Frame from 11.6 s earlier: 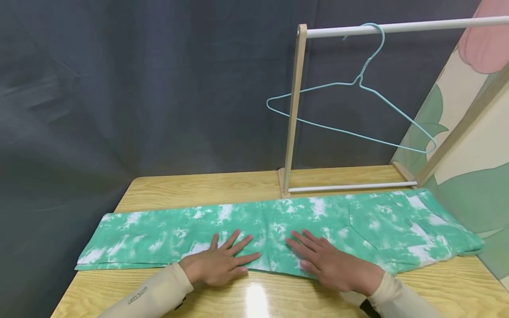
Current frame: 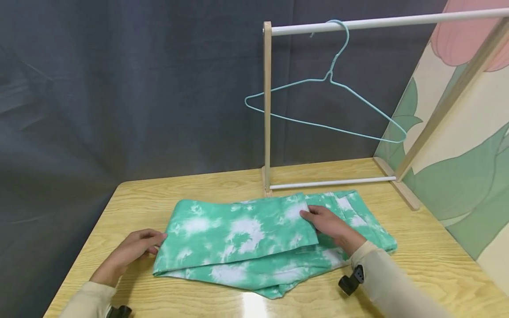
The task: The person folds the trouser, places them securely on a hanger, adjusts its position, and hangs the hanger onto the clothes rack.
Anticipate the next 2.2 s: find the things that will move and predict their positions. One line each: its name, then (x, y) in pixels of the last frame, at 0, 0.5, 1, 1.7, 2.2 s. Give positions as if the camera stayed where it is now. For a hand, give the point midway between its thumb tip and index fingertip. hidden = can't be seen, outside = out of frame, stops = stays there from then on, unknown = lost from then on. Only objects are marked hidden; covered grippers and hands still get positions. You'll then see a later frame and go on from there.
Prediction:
left hand: (171, 236) (174, 237) (171, 235) (201, 235) (200, 235)
right hand: (308, 209) (344, 205) unknown

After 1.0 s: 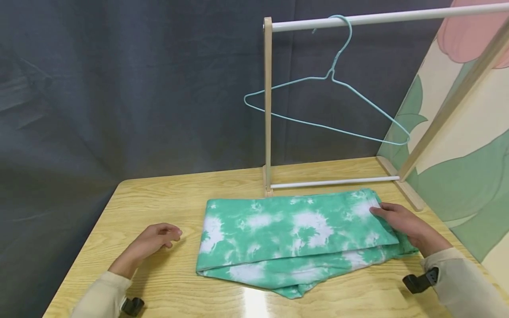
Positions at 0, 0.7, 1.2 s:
left hand: (186, 233) (216, 233) (215, 232)

